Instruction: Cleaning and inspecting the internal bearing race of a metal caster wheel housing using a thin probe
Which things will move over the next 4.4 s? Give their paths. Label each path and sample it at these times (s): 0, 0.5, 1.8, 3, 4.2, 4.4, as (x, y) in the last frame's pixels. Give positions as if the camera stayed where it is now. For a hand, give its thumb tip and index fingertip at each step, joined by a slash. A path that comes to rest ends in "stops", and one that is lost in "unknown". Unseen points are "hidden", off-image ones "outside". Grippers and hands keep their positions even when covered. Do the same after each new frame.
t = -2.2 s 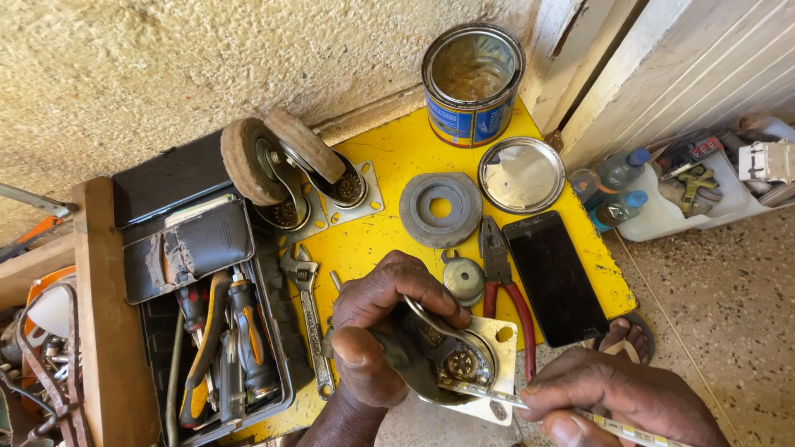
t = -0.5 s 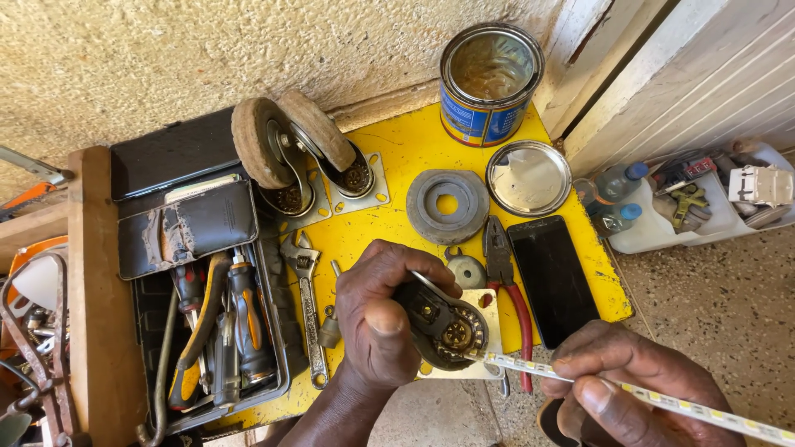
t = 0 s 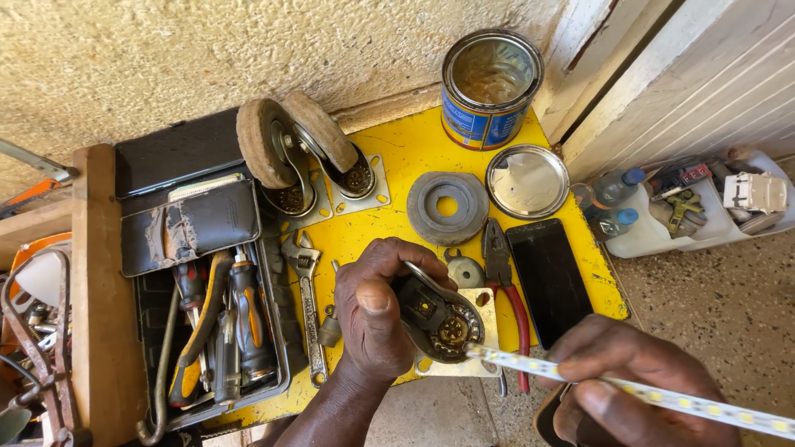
metal caster housing without wheel: (445, 322) (452, 326) (440, 318) (438, 308) stops
thin white LED strip probe: (634, 390) (633, 381) (655, 360) (634, 370) (638, 355) (636, 361)
left hand: (367, 294)/(442, 278) (411, 326)/(457, 298) (343, 241)/(431, 258) (348, 218)/(427, 257) (369, 232)/(423, 257) (368, 233)/(422, 257)
right hand: (590, 395)/(558, 379) (570, 378)/(546, 367) (604, 364)/(575, 352) (572, 376)/(554, 358) (565, 348)/(556, 333) (561, 356)/(552, 337)

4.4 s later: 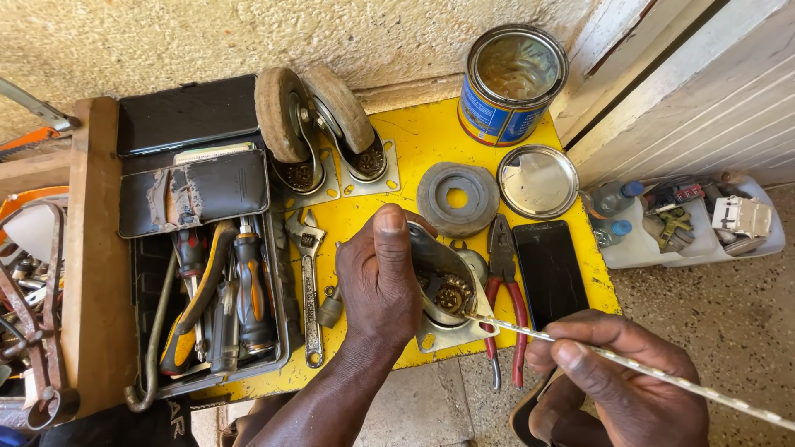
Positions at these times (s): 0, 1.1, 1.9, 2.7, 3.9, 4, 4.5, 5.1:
metal caster housing without wheel: (447, 291) (446, 295) (444, 298) (454, 304) (456, 307) (458, 307) (463, 303) (456, 307)
thin white LED strip probe: (631, 364) (634, 328) (634, 335) (634, 317) (607, 296) (610, 297) (656, 300) (639, 320)
left hand: (387, 213)/(432, 245) (381, 208)/(434, 247) (374, 207)/(436, 249) (395, 214)/(451, 254) stops
right hand: (558, 354)/(549, 335) (588, 331)/(573, 305) (586, 337)/(571, 317) (563, 313)/(555, 308) (561, 298)/(550, 306) (560, 298)/(546, 302) (602, 307)/(588, 300) (566, 328)/(559, 317)

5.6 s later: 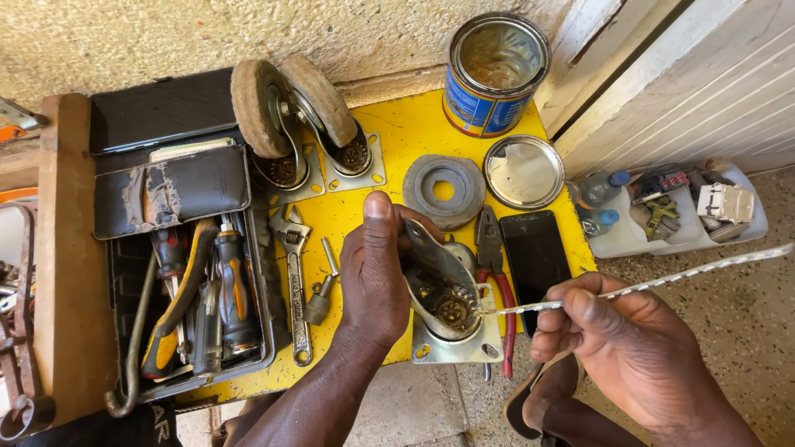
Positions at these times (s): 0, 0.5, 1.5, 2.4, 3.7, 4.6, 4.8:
metal caster housing without wheel: (446, 298) (446, 295) (440, 293) (449, 298) (444, 303) (427, 282) (426, 287)
thin white LED strip probe: (629, 291) (617, 279) (626, 290) (621, 305) (607, 323) (621, 322) (639, 295)
left hand: (371, 200)/(441, 246) (367, 206)/(438, 243) (361, 196)/(432, 241) (432, 231)/(429, 264) (423, 211)/(416, 263) (357, 185)/(363, 252) (355, 194)/(403, 250)
right hand: (578, 304)/(552, 307) (566, 284)/(544, 286) (576, 299)/(561, 296) (568, 312)/(566, 288) (545, 325)/(544, 305) (574, 333)/(572, 315) (572, 293)/(558, 288)

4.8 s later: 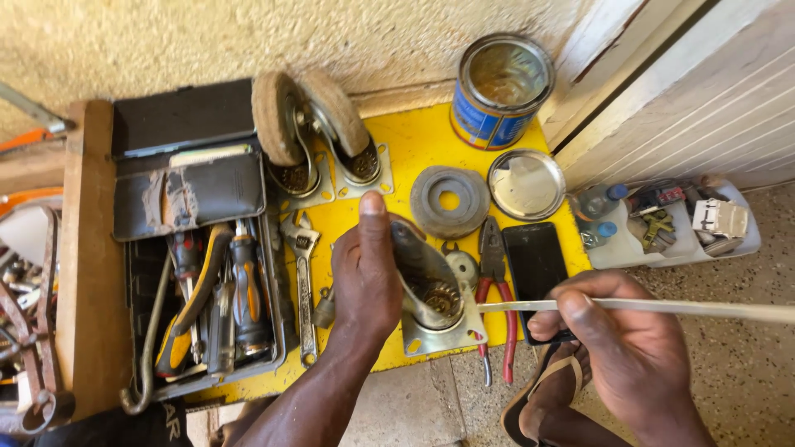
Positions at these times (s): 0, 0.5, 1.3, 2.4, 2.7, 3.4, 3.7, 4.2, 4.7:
metal caster housing without wheel: (434, 292) (400, 314) (381, 433) (389, 435) (388, 431) (402, 265) stops
thin white LED strip probe: (636, 305) (594, 198) (391, 236) (350, 264) (425, 200) (538, 177) (549, 194) stops
left hand: (369, 202)/(412, 256) (338, 260)/(392, 268) outside/(371, 397) outside/(386, 423) outside/(377, 423) (347, 207)/(406, 223) (332, 198)/(394, 201) (315, 350)/(342, 238) (524, 402)/(536, 376)
right hand: (572, 301)/(558, 297) (531, 219)/(515, 260) (365, 248)/(390, 286) (377, 240)/(362, 245) (472, 204)/(425, 171) (531, 179)/(523, 170) (498, 233)/(494, 218) (493, 246)/(489, 227) (465, 289)/(466, 263)

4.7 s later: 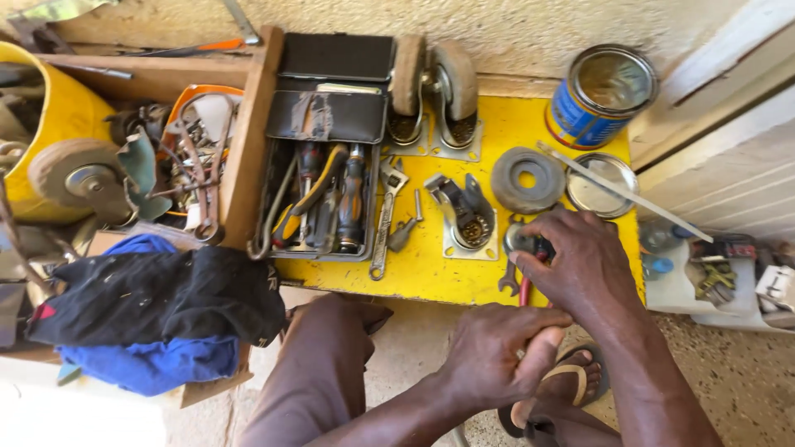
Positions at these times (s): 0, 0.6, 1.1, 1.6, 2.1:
small round metal wheel cap: (518, 240) (521, 243) (557, 222) (638, 190) (649, 203)
left hand: (557, 330)/(570, 320) (514, 281)/(518, 301) (510, 276)/(517, 296) (556, 317)/(546, 328) (596, 352)/(580, 346)
right hand: (518, 258)/(526, 236) (512, 258)/(519, 237) (549, 248)/(558, 209) (621, 211)/(655, 162) (630, 220)/(664, 176)

